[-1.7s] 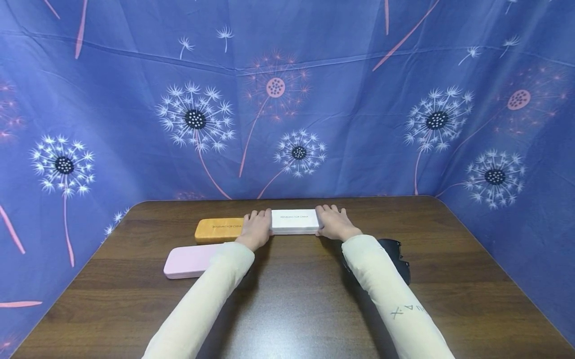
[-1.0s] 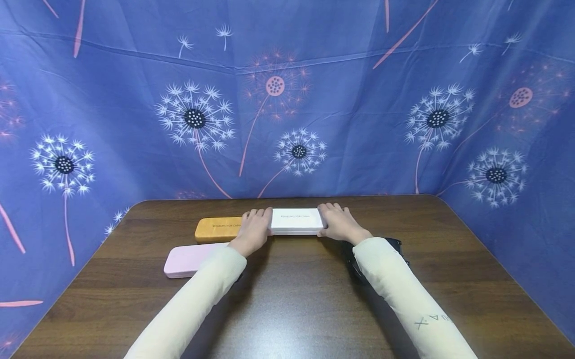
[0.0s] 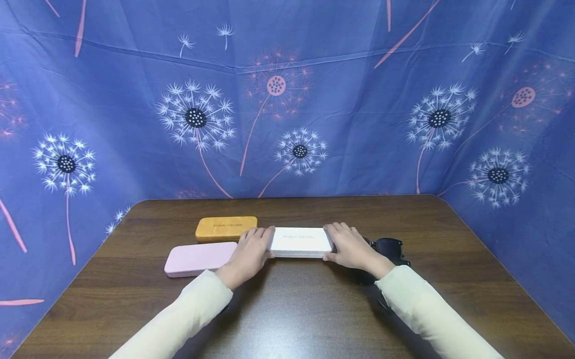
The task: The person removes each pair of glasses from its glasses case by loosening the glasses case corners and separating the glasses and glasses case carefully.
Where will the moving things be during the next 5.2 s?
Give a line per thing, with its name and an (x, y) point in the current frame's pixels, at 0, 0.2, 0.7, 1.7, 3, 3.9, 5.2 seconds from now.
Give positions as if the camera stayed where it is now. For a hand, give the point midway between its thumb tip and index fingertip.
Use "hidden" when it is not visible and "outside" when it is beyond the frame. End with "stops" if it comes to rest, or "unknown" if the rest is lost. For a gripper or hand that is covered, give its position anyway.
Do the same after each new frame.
white glasses case: (299, 242) (299, 247) (297, 258) (296, 264) stops
left hand: (278, 242) (278, 248) (275, 259) (273, 266) stops
right hand: (328, 245) (329, 249) (328, 261) (327, 267) (324, 267) (325, 263) (323, 253)

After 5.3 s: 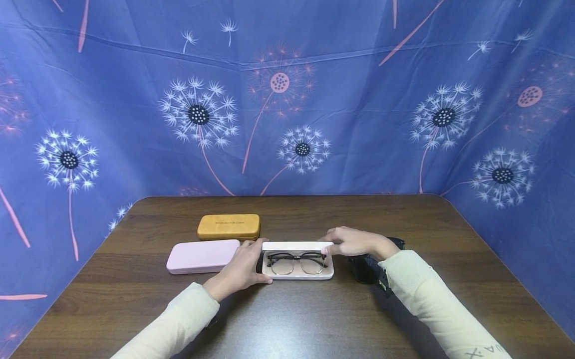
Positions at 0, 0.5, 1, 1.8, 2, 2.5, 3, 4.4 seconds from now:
right hand: (326, 251) (325, 241) (326, 234) (314, 241) (312, 251) (306, 265) stops

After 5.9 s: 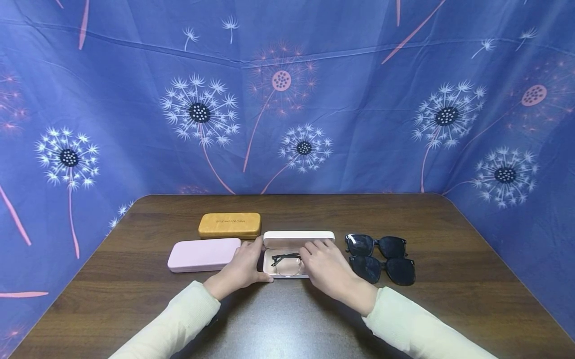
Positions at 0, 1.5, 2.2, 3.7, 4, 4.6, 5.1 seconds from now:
clear-lens glasses with black frame: (295, 263) (303, 301) (304, 298) (312, 299) stops
right hand: (309, 265) (316, 299) (316, 290) (326, 232) (326, 235) (326, 237) (326, 243)

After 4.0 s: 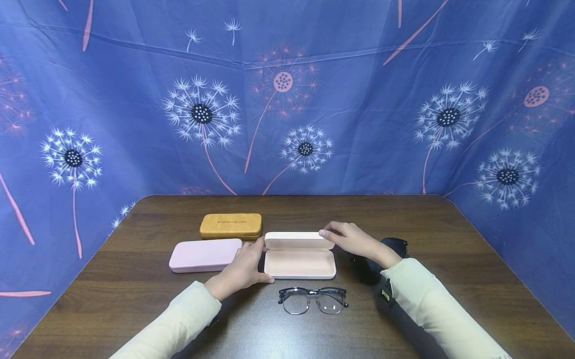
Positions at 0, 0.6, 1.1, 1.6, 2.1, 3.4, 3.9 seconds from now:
right hand: (327, 236) (327, 238) (327, 244) (326, 250) (326, 255) (327, 268) (326, 267)

